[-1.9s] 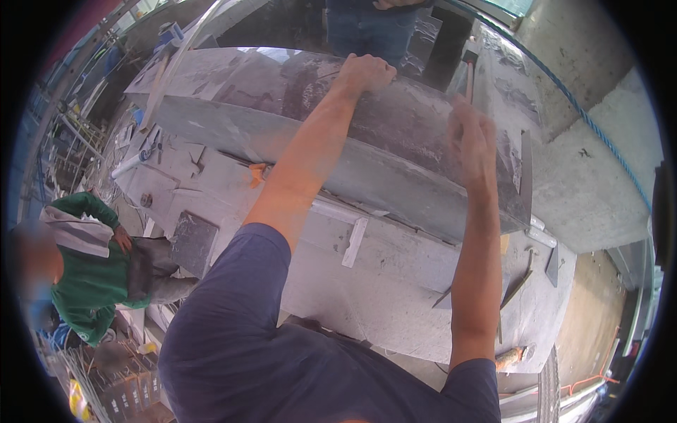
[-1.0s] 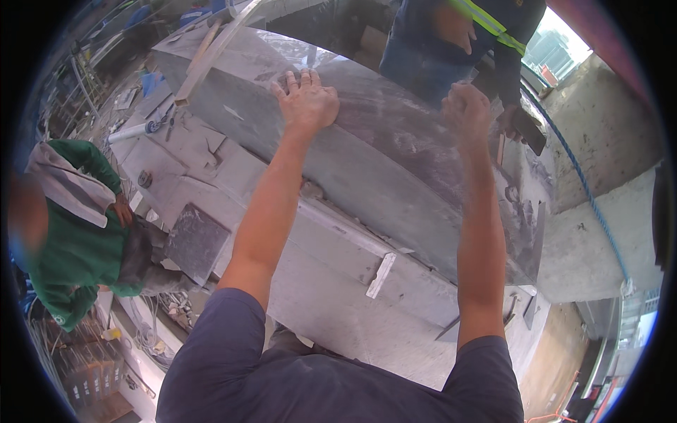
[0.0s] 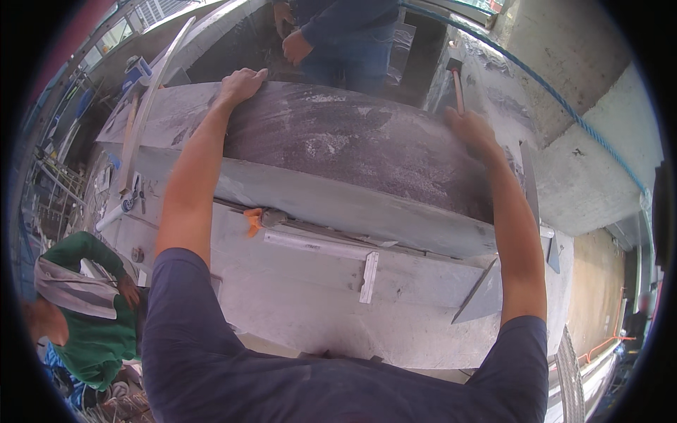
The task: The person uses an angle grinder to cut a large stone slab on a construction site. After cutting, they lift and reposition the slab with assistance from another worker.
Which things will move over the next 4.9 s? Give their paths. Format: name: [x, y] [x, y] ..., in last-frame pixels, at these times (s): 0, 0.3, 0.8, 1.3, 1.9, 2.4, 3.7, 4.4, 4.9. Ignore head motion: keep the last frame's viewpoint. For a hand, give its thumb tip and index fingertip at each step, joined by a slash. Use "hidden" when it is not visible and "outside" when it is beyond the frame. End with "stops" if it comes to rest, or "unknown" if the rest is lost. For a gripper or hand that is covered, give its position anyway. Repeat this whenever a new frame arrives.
large dark stone slab with mitred end: [354, 143] [350, 133] [359, 136] [314, 189] [306, 354] [319, 335] [320, 350] [329, 340] [311, 339]
left hand: [263, 70]/[255, 80] [262, 45]/[250, 58] [234, 49]/[227, 58] [77, 104]/[92, 88] [214, 283]/[212, 279] [234, 277]/[231, 274] [231, 327]/[239, 323] [237, 315]/[243, 306] [239, 317]/[251, 310]
right hand: [450, 108]/[461, 126] [463, 94]/[479, 118] [469, 104]/[499, 119] [573, 174]/[605, 192] [388, 349]/[421, 344] [393, 333]/[419, 330] [367, 386]/[371, 378] [369, 374]/[373, 366] [365, 377]/[376, 362]

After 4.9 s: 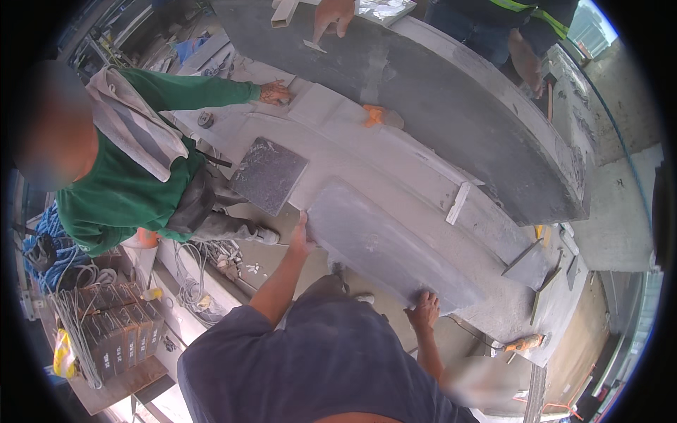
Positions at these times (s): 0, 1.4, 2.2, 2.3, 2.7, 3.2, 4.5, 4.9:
large dark stone slab with mitred end: [381, 249] [383, 242] [398, 261] stops
left hand: [303, 211]/[314, 209] [305, 209]/[303, 212] [415, 203]/[417, 186] [470, 194]/[475, 178] [555, 171]/[559, 165] [542, 167]/[552, 163] [535, 123]/[537, 126] [544, 138]/[541, 132]
right hand: [406, 310]/[423, 295] [409, 300]/[418, 283] [488, 296]/[498, 298] [489, 295]/[499, 297] [490, 294]/[498, 298] [492, 295]/[500, 300] [489, 296]/[495, 301] [489, 290]/[496, 300]

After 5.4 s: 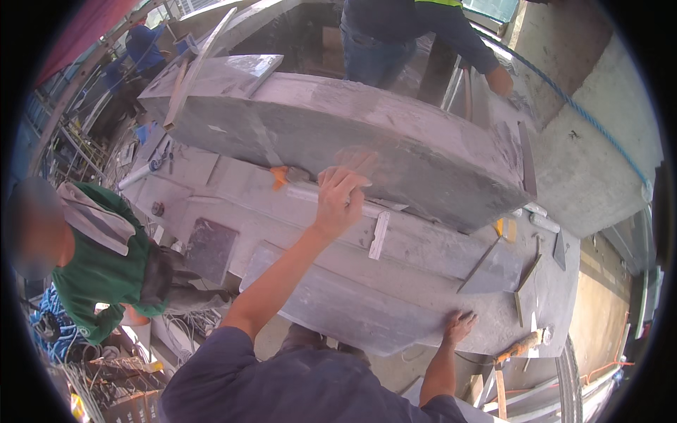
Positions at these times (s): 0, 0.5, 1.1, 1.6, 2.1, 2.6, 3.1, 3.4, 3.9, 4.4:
left hand: [356, 190]/[365, 184] [277, 267]/[245, 259] [282, 280]/[254, 269] [293, 274]/[247, 261] [292, 274]/[260, 261] [295, 266]/[267, 254] [297, 264]/[255, 253] unknown
right hand: [459, 312]/[474, 313] [462, 307]/[474, 314] [467, 307]/[476, 315] [467, 311]/[479, 320] [462, 298]/[468, 299] [410, 140]/[416, 136] [401, 117]/[409, 116] [416, 182]/[420, 181] [464, 313]/[463, 315] [466, 338]/[465, 338]

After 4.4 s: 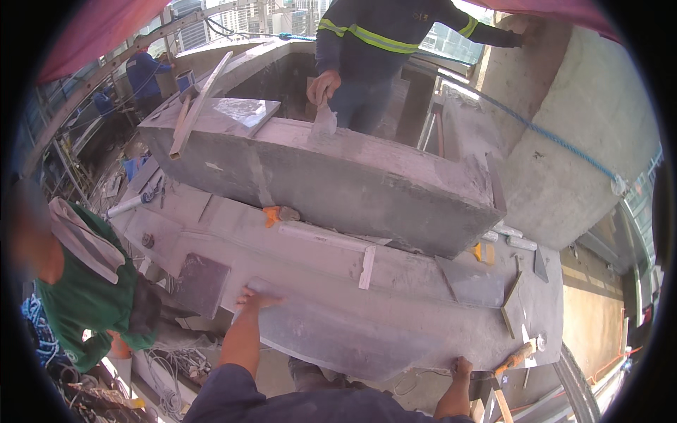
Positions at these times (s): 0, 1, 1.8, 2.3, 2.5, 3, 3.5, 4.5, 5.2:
left hand: [285, 304]/[241, 289] [281, 304]/[240, 289] [277, 300]/[240, 284] [275, 301]/[235, 285] [274, 301]/[234, 285] [271, 301]/[234, 283] [279, 303]/[239, 287] stops
right hand: [458, 360]/[457, 361] [458, 351]/[458, 354] stops

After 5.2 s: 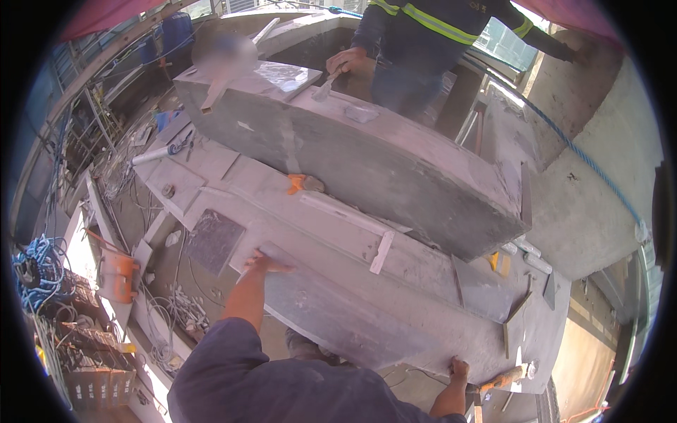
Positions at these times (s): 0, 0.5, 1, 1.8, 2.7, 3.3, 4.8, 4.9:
left hand: [297, 270]/[257, 249] [299, 271]/[259, 248] [297, 269]/[258, 249] [297, 272]/[260, 250] [292, 267]/[268, 250] [295, 265]/[276, 254] [290, 267]/[260, 250] [288, 267]/[258, 251]
right hand: [454, 357]/[455, 361] [457, 359]/[458, 361] [455, 358]/[457, 361] [457, 359]/[457, 363] [464, 356]/[465, 361] [513, 205]/[523, 193] [447, 354]/[446, 361] [446, 353]/[445, 360]

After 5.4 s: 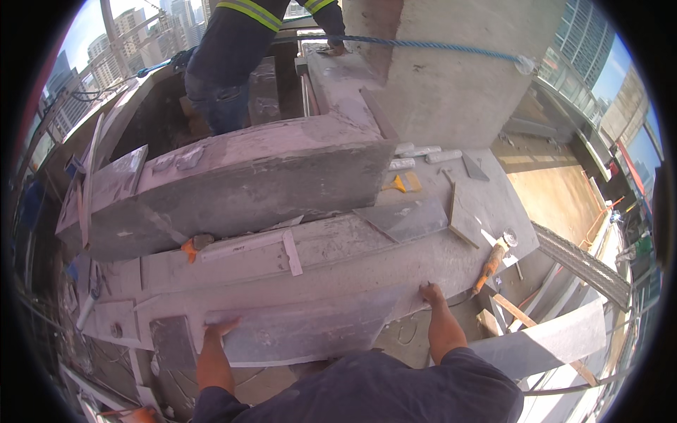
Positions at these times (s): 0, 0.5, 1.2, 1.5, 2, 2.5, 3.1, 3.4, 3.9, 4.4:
left hand: [239, 323]/[205, 324] [241, 322]/[208, 326] [240, 321]/[208, 327] [240, 323]/[207, 324] [242, 326]/[215, 320] [242, 320]/[215, 324] [244, 319]/[220, 321] [243, 320]/[222, 322] stops

